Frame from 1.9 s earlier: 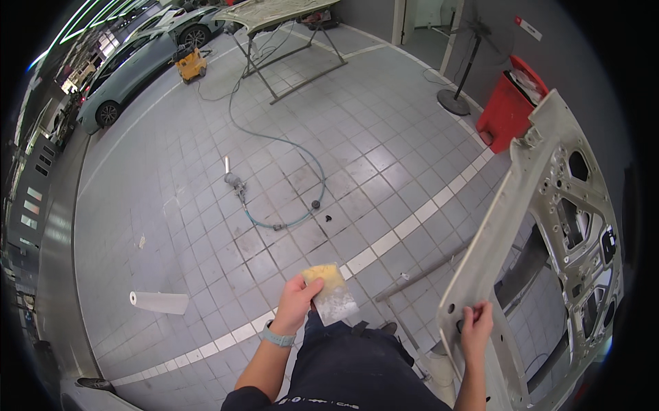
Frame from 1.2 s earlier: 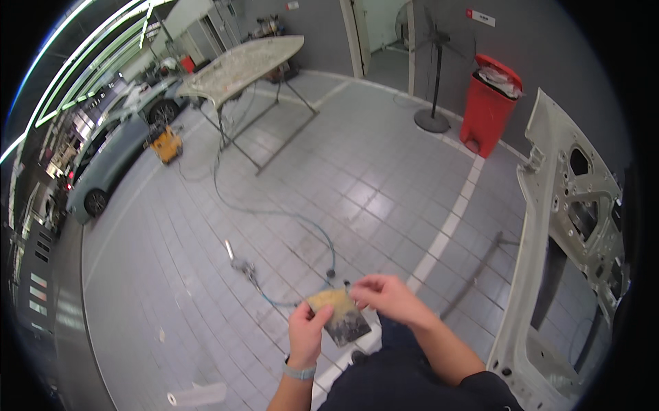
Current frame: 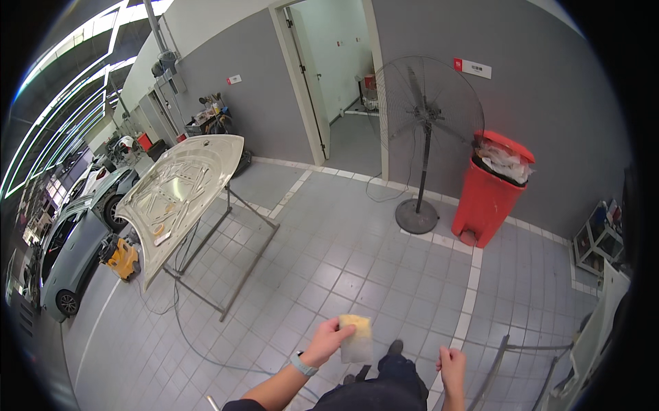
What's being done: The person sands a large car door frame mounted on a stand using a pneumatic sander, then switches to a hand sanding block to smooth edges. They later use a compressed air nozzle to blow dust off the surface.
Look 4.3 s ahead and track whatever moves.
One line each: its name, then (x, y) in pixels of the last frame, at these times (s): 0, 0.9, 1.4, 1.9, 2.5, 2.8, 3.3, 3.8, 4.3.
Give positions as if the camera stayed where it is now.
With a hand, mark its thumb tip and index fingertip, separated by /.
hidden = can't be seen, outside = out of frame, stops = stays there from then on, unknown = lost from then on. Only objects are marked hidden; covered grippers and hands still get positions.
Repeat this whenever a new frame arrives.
yellow and silver sanding sheet: (356, 339) (439, 212) (508, 204) (550, 215) (588, 227) (599, 231) (606, 211) (612, 223) (612, 223)
left hand: (352, 328)/(355, 324) (438, 201)/(440, 203) (512, 196)/(512, 200) (550, 208)/(549, 212) (587, 216)/(585, 219) (599, 222)/(597, 224) (605, 210)/(604, 210) (603, 226)/(603, 225) (601, 223)/(600, 220)
right hand: (442, 348)/(438, 359) (486, 255)/(484, 264) (521, 245)/(516, 249) (554, 216)/(551, 219) (588, 227)/(586, 229) (601, 235)/(598, 234) (609, 234)/(608, 237) (607, 225)/(604, 227) (606, 221)/(604, 223)

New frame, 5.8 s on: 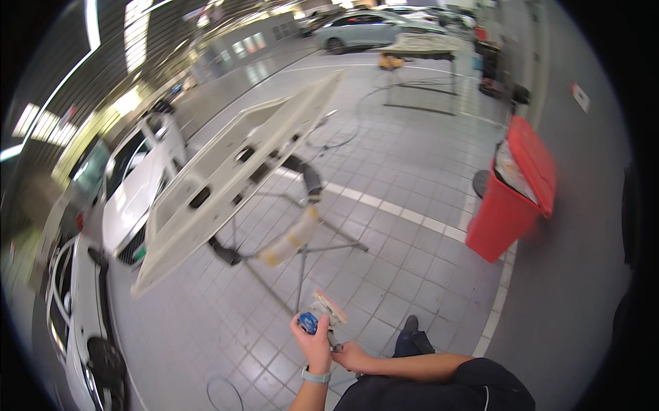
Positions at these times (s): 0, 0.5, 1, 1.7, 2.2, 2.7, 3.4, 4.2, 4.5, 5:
blue and grey pneumatic sander: (319, 316) (410, 200) (415, 123) (396, 111) (403, 94) (385, 89) (325, 71) (289, 74) (283, 83) (246, 106)
blue air hose: (221, 388) (414, 240) (426, 157) (426, 127) (433, 106) (409, 96) (357, 70) (337, 94) (317, 82) (266, 90)
black pedestal fan: (514, 101) (514, 101) (514, 101) (515, 103) (523, 119) (520, 105) stops
left hand: (324, 319)/(305, 313) (406, 192)/(397, 195) (411, 116)/(406, 120) (396, 99)/(392, 104) (403, 86)/(398, 91) (384, 81)/(380, 86) (322, 65)/(325, 65) (292, 73)/(284, 71) (289, 87)/(279, 87) (251, 108)/(246, 109)
right hand: (327, 352)/(342, 364) (407, 235)/(414, 250) (429, 145)/(428, 153) (531, 119)/(535, 120) (539, 132)/(543, 132) (496, 107)/(503, 105) (382, 96)/(374, 98) (332, 92)/(334, 98) (313, 83)/(314, 89) (271, 88)/(273, 92)

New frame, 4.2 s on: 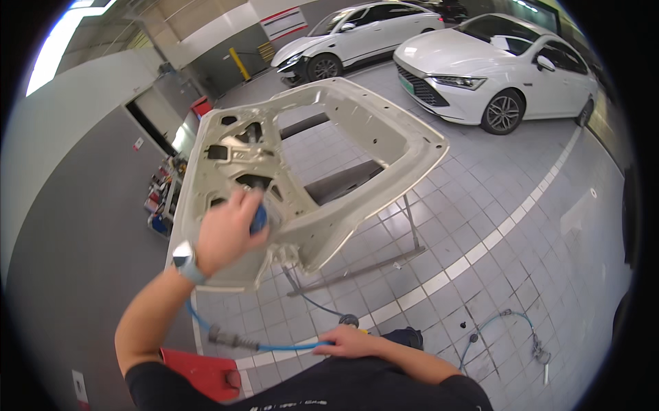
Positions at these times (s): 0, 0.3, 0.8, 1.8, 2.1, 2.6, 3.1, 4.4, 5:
blue and grey pneumatic sander: (262, 216) (304, 215) (413, 152) (426, 140) (424, 138) (427, 142) (425, 146) (397, 170) outside
blue air hose: (293, 347) (311, 320) (388, 178) (407, 155) (413, 165) (415, 166) (416, 174) (399, 295) (385, 369)
left hand: (259, 226)/(252, 197) (306, 228)/(305, 199) (406, 158)/(421, 150) (423, 144)/(429, 136) (422, 141)/(423, 132) (426, 146)/(427, 135) (424, 151)/(424, 139) (407, 184)/(385, 159) outside
right hand: (320, 352)/(327, 352) (336, 319)/(348, 319) (418, 195)/(411, 205) (429, 174)/(422, 187) (436, 183)/(425, 197) (437, 182)/(426, 198) (438, 191)/(426, 201) (414, 280)/(408, 281) (383, 362)/(377, 362)

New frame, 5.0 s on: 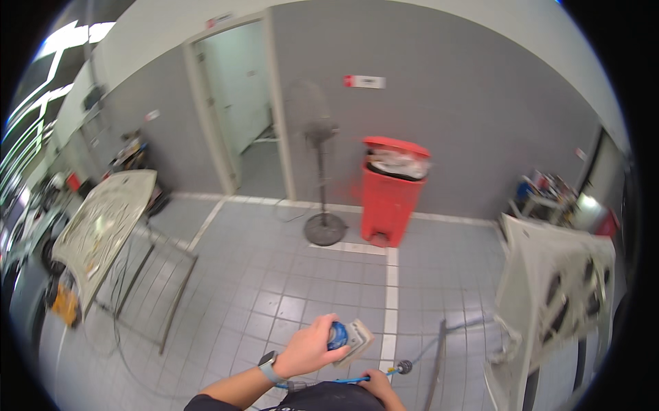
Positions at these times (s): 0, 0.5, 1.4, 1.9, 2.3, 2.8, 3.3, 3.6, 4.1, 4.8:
blue and grey pneumatic sander: (347, 338) (357, 244) (461, 172) (508, 178) (532, 174) (539, 182) (531, 197) (530, 196) hidden hidden
blue air hose: (350, 381) (391, 323) (436, 231) (491, 164) (523, 172) (515, 161) (515, 166) (518, 171) (518, 176) (522, 188)
left hand: (348, 348)/(336, 319) (361, 247)/(347, 234) (461, 175)/(462, 167) (509, 178)/(512, 177) (521, 170)/(526, 176) (527, 167)/(525, 169) (524, 173)/(522, 174) (525, 175)/(524, 177) (523, 173)/(522, 177) (520, 175)/(518, 180)
right hand: (358, 384)/(362, 379) (386, 315)/(386, 311) (454, 235)/(456, 240) (503, 178)/(510, 177) (529, 174)/(535, 173) (538, 181)/(542, 182) (530, 195)/(536, 198) (524, 196)/(529, 199) (523, 203)/(524, 202) (502, 189)/(500, 187)

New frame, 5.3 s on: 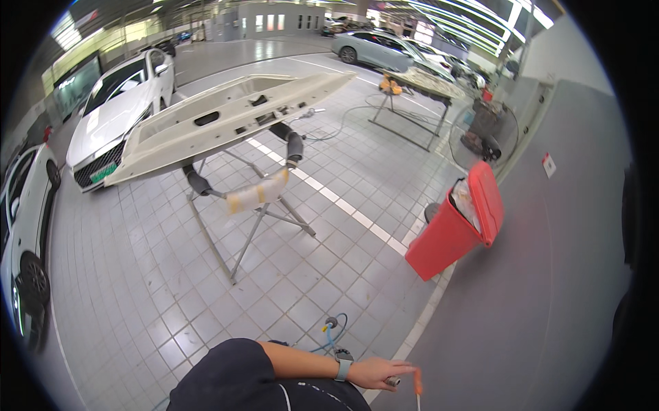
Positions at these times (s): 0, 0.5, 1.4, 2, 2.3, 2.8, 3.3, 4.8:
blue air hose: (329, 327) (233, 338) (76, 323) (36, 287) (55, 249) (85, 207) (95, 242) (82, 207)
orange air blow gun: (418, 383) (279, 352) (79, 264) (19, 253) (30, 217) (72, 154) (92, 165) (98, 168)
left hand: (395, 386)/(409, 372) (280, 367)/(274, 358) (85, 306)/(86, 291) (29, 273)/(32, 271) (48, 227)/(49, 216) (85, 158)/(85, 164) (104, 164)/(106, 171) (104, 166)/(111, 173)
right hand: outside (311, 332)/(331, 318) (63, 232)/(57, 225) (7, 233)/(11, 238) (42, 207)/(39, 206) (96, 243)/(97, 257) (93, 251)/(99, 263) (74, 218)/(76, 229)

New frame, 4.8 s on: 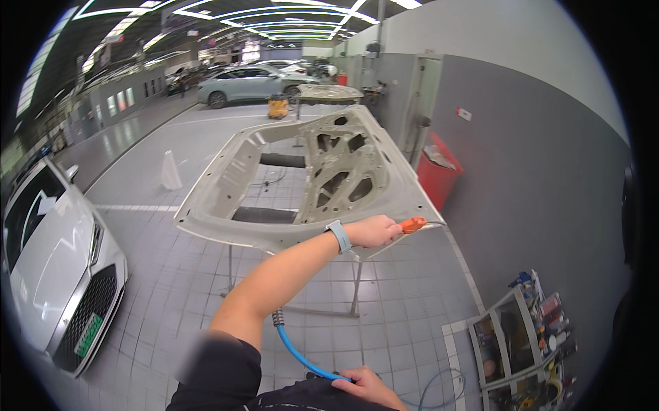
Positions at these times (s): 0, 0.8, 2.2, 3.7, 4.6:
blue air hose: (306, 363) (224, 369) (153, 276) (150, 193) (162, 176)
orange air blow gun: (411, 225) (197, 238) (178, 185) (202, 152) (211, 141)
left hand: (394, 227)/(385, 238) (197, 249)/(199, 257) (182, 199)/(186, 206) (196, 157)/(201, 160) (205, 146)/(206, 150)
right hand: (331, 383)/(344, 387) (252, 367)/(266, 374) (167, 275)/(182, 288) (148, 197)/(150, 211) (161, 180)/(162, 191)

